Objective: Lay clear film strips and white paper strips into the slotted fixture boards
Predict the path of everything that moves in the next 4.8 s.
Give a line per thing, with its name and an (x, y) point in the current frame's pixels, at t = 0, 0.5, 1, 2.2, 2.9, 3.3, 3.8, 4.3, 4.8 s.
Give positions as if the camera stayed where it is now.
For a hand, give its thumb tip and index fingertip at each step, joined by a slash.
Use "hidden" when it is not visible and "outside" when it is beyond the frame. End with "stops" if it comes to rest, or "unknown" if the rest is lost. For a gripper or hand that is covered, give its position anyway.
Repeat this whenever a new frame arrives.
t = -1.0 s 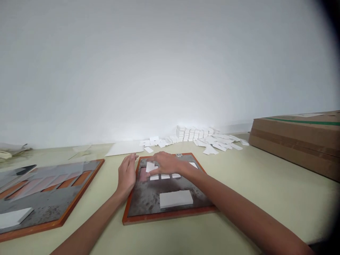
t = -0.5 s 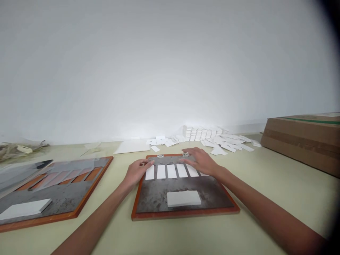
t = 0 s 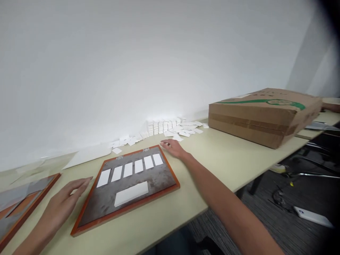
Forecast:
left hand: (86, 179)/(89, 180) (95, 183)/(94, 180) (98, 182)/(98, 179) (96, 181)/(98, 179) (96, 182)/(102, 180) (104, 183)/(109, 172) (103, 174)/(105, 164) (107, 178)/(102, 165) (102, 175)/(107, 164)
right hand: (160, 147)/(161, 144) (153, 156)/(155, 145) (151, 153)/(156, 144) (143, 162)/(153, 143) (148, 150)/(154, 145) (147, 151)/(153, 145) (146, 152)/(152, 146) (144, 153)/(152, 147) (145, 155)/(152, 148)

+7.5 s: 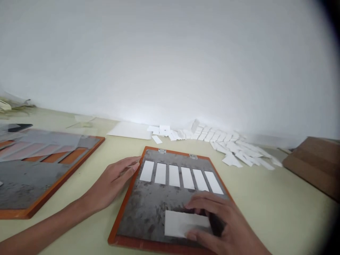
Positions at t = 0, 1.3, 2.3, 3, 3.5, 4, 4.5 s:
hinged slotted metal plate: (173, 195) (193, 145) (180, 127) stops
left hand: (138, 166)/(142, 158) (144, 155)/(138, 130) (158, 124)/(156, 128) (131, 168)/(139, 153) (225, 225)/(214, 206) (230, 214)/(225, 214) (229, 215)/(221, 208)
right hand: (188, 233)/(187, 211) (207, 136)/(209, 141) (229, 158)/(218, 155) (228, 161)/(219, 154) (244, 178)/(226, 170) (243, 183)/(223, 182) (244, 182)/(221, 177)

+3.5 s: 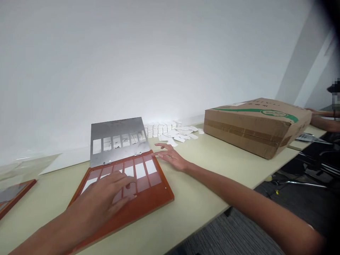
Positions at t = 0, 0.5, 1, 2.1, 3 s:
clear film strip: (154, 176) (154, 176) (154, 176) (152, 164) (150, 162)
left hand: (133, 194)/(136, 186) (152, 185)/(151, 188) (152, 187)/(153, 185) (148, 176)/(152, 178) (153, 162)/(148, 159)
right hand: (158, 157)/(151, 157) (158, 161)/(149, 166) (158, 159)/(147, 163) (155, 163)/(148, 155) (156, 165)/(151, 156)

